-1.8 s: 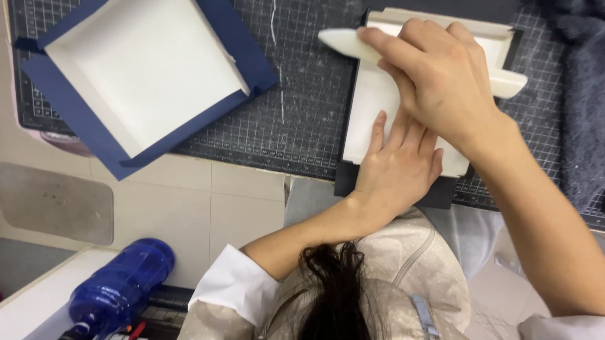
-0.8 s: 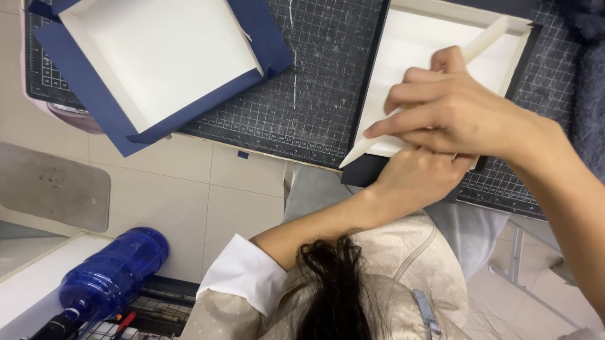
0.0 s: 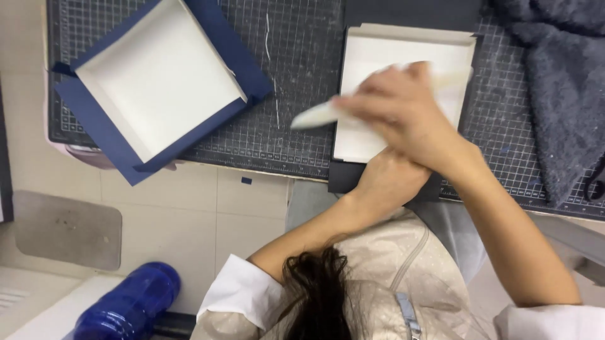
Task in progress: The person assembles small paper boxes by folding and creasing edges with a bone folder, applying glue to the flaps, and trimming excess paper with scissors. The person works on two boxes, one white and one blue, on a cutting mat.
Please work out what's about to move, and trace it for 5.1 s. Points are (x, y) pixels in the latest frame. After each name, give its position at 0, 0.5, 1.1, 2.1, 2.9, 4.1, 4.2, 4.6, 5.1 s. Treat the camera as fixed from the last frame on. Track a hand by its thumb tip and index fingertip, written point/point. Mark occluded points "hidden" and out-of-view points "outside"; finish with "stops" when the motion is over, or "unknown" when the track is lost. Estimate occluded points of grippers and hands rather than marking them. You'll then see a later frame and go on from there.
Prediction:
black paper-covered box with white interior: (402, 99) (406, 107) outside outside stops
blue paper-covered box with white interior: (161, 83) (161, 83) (161, 83) (258, 128) (430, 136) (431, 164) (441, 171) (467, 205) (459, 231)
white bone folder: (381, 98) (543, 117) outside stops
left hand: (411, 160)/(419, 168) (427, 167)/(433, 178) outside (321, 162)/(317, 156) (451, 208)/(469, 191) (498, 107)/(508, 103) (510, 113)/(521, 106) (527, 155)/(560, 155) (490, 195)/(508, 179)
right hand: (352, 113)/(335, 103) (592, 107)/outside (596, 105)/outside outside outside outside outside outside (599, 171)/(572, 164)

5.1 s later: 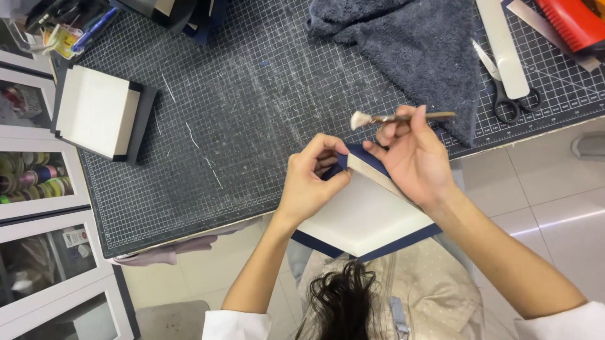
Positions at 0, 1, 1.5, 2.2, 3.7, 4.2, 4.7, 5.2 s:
blue paper-covered box with white interior: (357, 208) (355, 203) (339, 170) (330, 175) (299, 172) (287, 159) (328, 182) (346, 186)
wooden-handled glue brush: (405, 117) (436, 117) (519, 119) (487, 151) (578, 99) (532, 103) (488, 107) (447, 110)
left hand: (348, 170)/(344, 153) (349, 176)/(339, 154) (323, 115)/(300, 62) (387, 198)/(396, 197) (343, 167)/(357, 166) (316, 173)/(335, 169) (302, 139)/(333, 113) (326, 132)/(347, 112)
right hand: (425, 109)/(398, 115) (410, 123)/(400, 133) (531, 111)/(509, 120) (453, 152)/(445, 161) (561, 88)/(533, 103) unknown

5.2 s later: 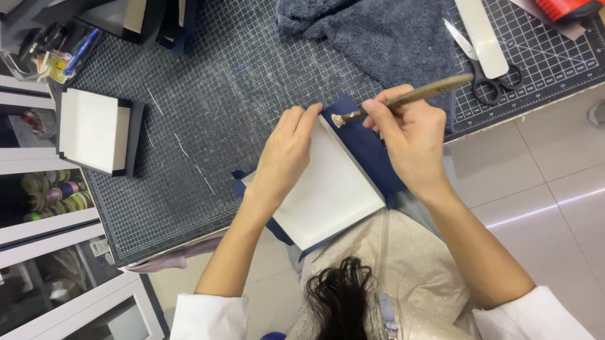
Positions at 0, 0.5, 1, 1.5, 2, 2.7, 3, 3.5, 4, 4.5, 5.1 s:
blue paper-covered box with white interior: (317, 182) (311, 180) (310, 179) (305, 169) (303, 168) (301, 160) (294, 163) (294, 166) (295, 165) (283, 166) (276, 170)
wooden-handled glue brush: (404, 98) (408, 92) (412, 99) (475, 130) (440, 167) (427, 164) outside hidden hidden hidden hidden
left hand: (301, 129)/(318, 108) (309, 126)/(325, 104) (307, 128)/(324, 104) (370, 186)/(353, 153) (363, 194)/(370, 202) (355, 187)/(356, 207) (355, 201)/(342, 189) (305, 108)/(300, 93) (300, 105)/(313, 104) (306, 126)/(300, 129) (307, 107)/(311, 117)
right hand: (369, 100)/(373, 109) (378, 89)/(375, 100) (385, 92)/(379, 103) (449, 120)/(441, 130) (409, 163)/(409, 170) (402, 161)/(394, 172) (584, 17)/(565, 32) (368, 109)/(357, 97) (319, 127)/(325, 92) (318, 135)/(316, 109) (398, 53)/(389, 60)

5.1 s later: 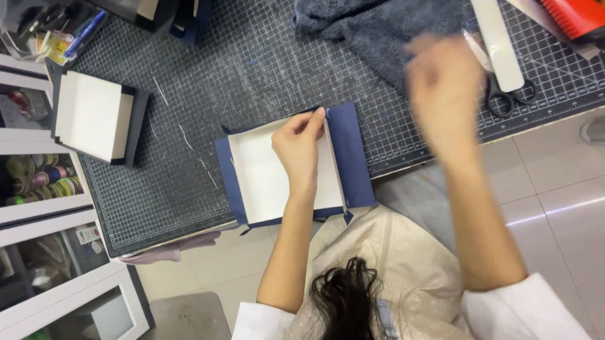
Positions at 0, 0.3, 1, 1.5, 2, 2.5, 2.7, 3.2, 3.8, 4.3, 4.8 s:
blue paper-covered box with white interior: (286, 170) (287, 166) (282, 163) (283, 161) (281, 162) (282, 162) (282, 162) (279, 145) (283, 146) stops
white bone folder: (495, 38) (480, 18) (348, 149) (348, 153) (349, 157) (347, 152) (347, 149) (359, 158) (360, 164) (380, 217) (376, 215)
left hand: (322, 109)/(325, 120) (321, 109)/(325, 117) (323, 108)/(322, 114) (323, 107)/(322, 113) (321, 107)/(321, 112) (318, 106)/(320, 112) (318, 107)/(320, 112) (313, 118)/(304, 92) (344, 187)/(330, 192) (340, 180)/(333, 187) (346, 178)/(339, 182)
right hand: (421, 62)/(411, 68) (475, 30)/(488, 7) (354, 164)/(345, 129) (356, 171)/(344, 133) (354, 177)/(345, 142) (351, 169)/(345, 134) (354, 165)/(345, 132) (362, 174)/(348, 142) (366, 176)/(355, 144) (388, 232)/(374, 195) (388, 227)/(374, 196)

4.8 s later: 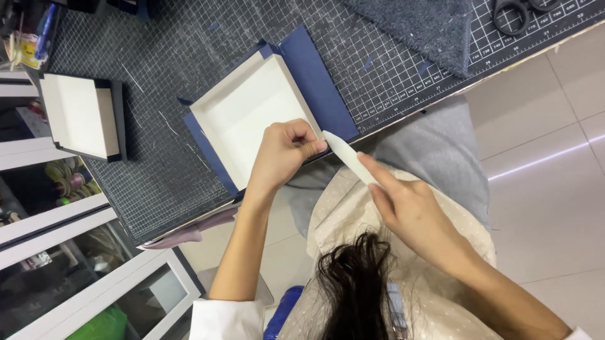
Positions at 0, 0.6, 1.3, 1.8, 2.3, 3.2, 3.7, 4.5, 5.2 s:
blue paper-covered box with white interior: (257, 119) (256, 118) (252, 123) (271, 125) (279, 127) (280, 126) (281, 126) (287, 120) (286, 120)
white bone folder: (369, 178) (370, 179) (362, 171) (387, 58) (380, 17) stops
black-handled scissors: (518, 8) (518, 8) (518, 8) (518, 8) outside (295, 63) (295, 62) (402, 55) (410, 113)
left hand: (328, 144)/(320, 149) (327, 139)/(315, 147) (327, 144)/(320, 146) (347, 124)/(349, 121) (253, 55)/outside (251, 42)/outside (249, 44)/outside (345, 96)/(350, 97) (357, 99)/(349, 101)
right hand: (375, 192)/(358, 160) (395, 214)/(359, 157) (359, 189)/(346, 153) (394, 95)/(371, 58) (498, 7)/outside (305, 87)/(285, 62) (302, 87)/(284, 60) (391, 94)/(397, 62) (413, 147)/(407, 114)

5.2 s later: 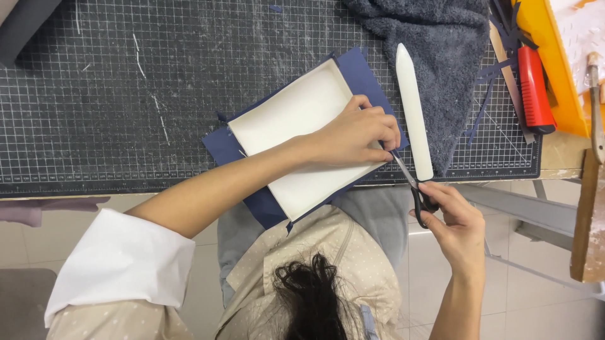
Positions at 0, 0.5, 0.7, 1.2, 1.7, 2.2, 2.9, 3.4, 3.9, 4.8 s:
blue paper-covered box with white interior: (309, 139) (309, 139) (309, 139) (273, 148) (284, 127) (290, 128) (306, 131) (305, 133) (283, 126) (278, 123)
white bone folder: (414, 111) (414, 111) (414, 111) (414, 111) (429, 98) (382, 99) (366, 132) (365, 138) (354, 141) (348, 144)
black-handled scissors: (414, 186) (415, 184) (417, 186) (471, 145) stops
left hand: (392, 158)/(385, 155) (391, 158)/(384, 156) (392, 158)/(384, 156) (261, 90)/(267, 49) (308, 84)/(310, 47) (319, 63)/(327, 77) (362, 95)/(346, 91) (366, 92)/(342, 85) (349, 81)/(340, 80) (347, 76)/(339, 79)
right hand: (411, 213)/(422, 187) (414, 210)/(422, 185) (418, 208)/(425, 185) (468, 165)/(478, 149) (431, 106)/(424, 96) (385, 103)/(384, 86) (377, 136)/(374, 117) (378, 146)/(376, 123) (377, 141)/(383, 116) (365, 137)/(366, 103)

